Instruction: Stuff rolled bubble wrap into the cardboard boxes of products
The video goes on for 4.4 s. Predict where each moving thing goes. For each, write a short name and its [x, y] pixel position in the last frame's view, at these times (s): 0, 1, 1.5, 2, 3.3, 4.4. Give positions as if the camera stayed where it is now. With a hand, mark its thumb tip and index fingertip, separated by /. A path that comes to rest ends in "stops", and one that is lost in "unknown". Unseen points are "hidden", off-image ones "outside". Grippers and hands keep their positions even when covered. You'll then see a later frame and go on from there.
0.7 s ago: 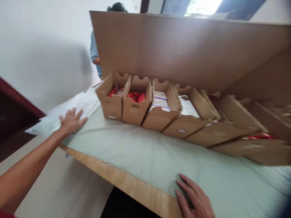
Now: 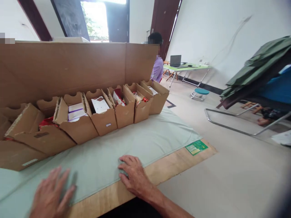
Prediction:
cardboard box holding a Su-per Meal carton: [156, 97] [158, 100] [187, 123] [166, 127] [163, 130] [159, 121]
left hand: [77, 183]/[80, 164] [119, 152]/[119, 143] [120, 152]/[118, 144] [164, 153]/[148, 134] [155, 152]/[133, 124] unknown
right hand: [120, 174]/[117, 171] [165, 102]/[163, 101] [182, 147]/[173, 141] [182, 106]/[172, 109] [167, 131]/[150, 120] [181, 116]/[170, 113]

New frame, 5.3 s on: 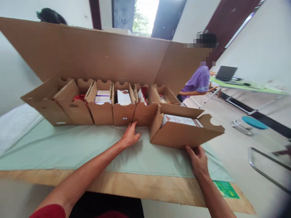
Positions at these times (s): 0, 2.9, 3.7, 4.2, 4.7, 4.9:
clear bubble wrap sheet: hidden [73, 149] [123, 169] [130, 171] [109, 144] [111, 149]
left hand: [138, 133]/[137, 122] [84, 152]/[84, 158] [106, 161]/[109, 155] [114, 166]/[122, 155] unknown
right hand: [186, 145]/[189, 146] [196, 155]/[200, 150] [153, 174]/[154, 173] [161, 176]/[160, 180] [154, 154]/[153, 157] [144, 161]/[142, 163]

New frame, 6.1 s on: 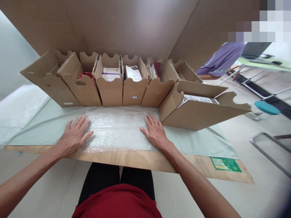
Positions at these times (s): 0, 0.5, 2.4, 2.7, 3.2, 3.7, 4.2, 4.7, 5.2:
clear bubble wrap sheet: [117, 130] [118, 129] [127, 130] [128, 126] [126, 127] [127, 128] [122, 127] [126, 132] [134, 147]
left hand: [92, 131]/[90, 119] [113, 131]/[115, 120] [90, 136]/[95, 133] [92, 132]/[92, 130] [96, 124]/[93, 126] [96, 126]/[94, 117] [111, 144]/[115, 132] [106, 138]/[111, 133] [122, 127]/[131, 129]
right hand: [140, 127]/[143, 117] [127, 124]/[131, 114] [167, 135]/[162, 139] [169, 130]/[166, 133] [161, 133]/[163, 125] [163, 132]/[163, 127] [145, 144]/[141, 133] [160, 145]/[151, 144] [126, 194]/[119, 188]

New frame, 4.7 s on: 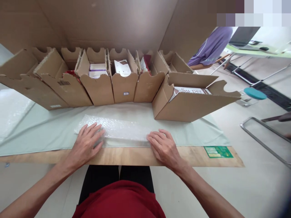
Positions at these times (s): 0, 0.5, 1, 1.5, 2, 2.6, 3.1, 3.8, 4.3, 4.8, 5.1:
clear bubble wrap sheet: [119, 131] [128, 144] [123, 140] [123, 130] [123, 131] [122, 130] [120, 129] [119, 130] [132, 149] [194, 129] [197, 82]
left hand: [99, 139]/[104, 133] [115, 126]/[124, 127] [111, 157]/[116, 157] [112, 142]/[110, 131] [115, 147]/[114, 137] [110, 143]/[113, 140] [113, 145]/[115, 135] [107, 137]/[106, 131] [125, 154]/[126, 140] [143, 142]/[143, 118] [133, 139]/[137, 134]
right hand: [153, 141]/[145, 140] [122, 194]/[114, 189] [129, 189]/[128, 154] [130, 138]/[134, 123] [128, 145]/[131, 130] [129, 139]/[126, 134] [126, 142]/[120, 137] [126, 135]/[121, 130] [132, 161]/[132, 137] [205, 121]/[206, 123] [198, 73]/[209, 74]

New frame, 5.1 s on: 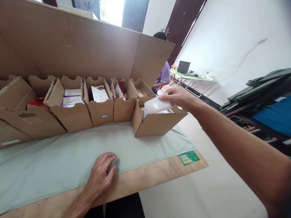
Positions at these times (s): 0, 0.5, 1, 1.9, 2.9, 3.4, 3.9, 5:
cardboard box holding a Su-per Meal carton: [157, 118] [157, 118] [157, 118] [156, 142] [128, 146] [178, 144] [168, 124] [156, 97]
cardboard box holding a red and yellow snack bag: [140, 90] [140, 90] [140, 90] [140, 90] [140, 90] [140, 90] [140, 90] [153, 113]
clear bubble wrap sheet: [157, 105] [147, 112] [145, 112] [129, 145] [129, 145] hidden hidden hidden
left hand: [114, 163]/[118, 156] [114, 165]/[118, 159] [114, 164]/[119, 159] [136, 164]/[131, 147] [103, 167]/[101, 155] [139, 151]/[138, 135] [133, 154]/[138, 142] [127, 140]/[124, 128]
right hand: [157, 98]/[164, 99] [141, 107]/[145, 108] [145, 104]/[146, 105] [170, 152]/[172, 140] [154, 171]/[151, 137] [187, 158]/[195, 144] unknown

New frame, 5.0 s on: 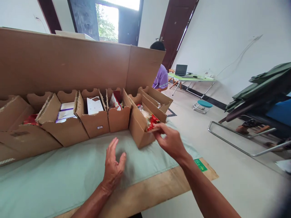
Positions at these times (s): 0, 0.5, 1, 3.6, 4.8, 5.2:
cardboard box holding a red and yellow snack bag: [145, 123] [190, 170] [125, 160] [106, 133] stops
clear bubble wrap sheet: hidden hidden hidden outside [99, 186] [118, 183]
left hand: [122, 152]/[119, 140] [144, 183]/[140, 153] [99, 196]/[93, 179] outside outside outside
right hand: [157, 132]/[154, 131] [203, 202]/[205, 184] [147, 169]/[148, 160] unknown

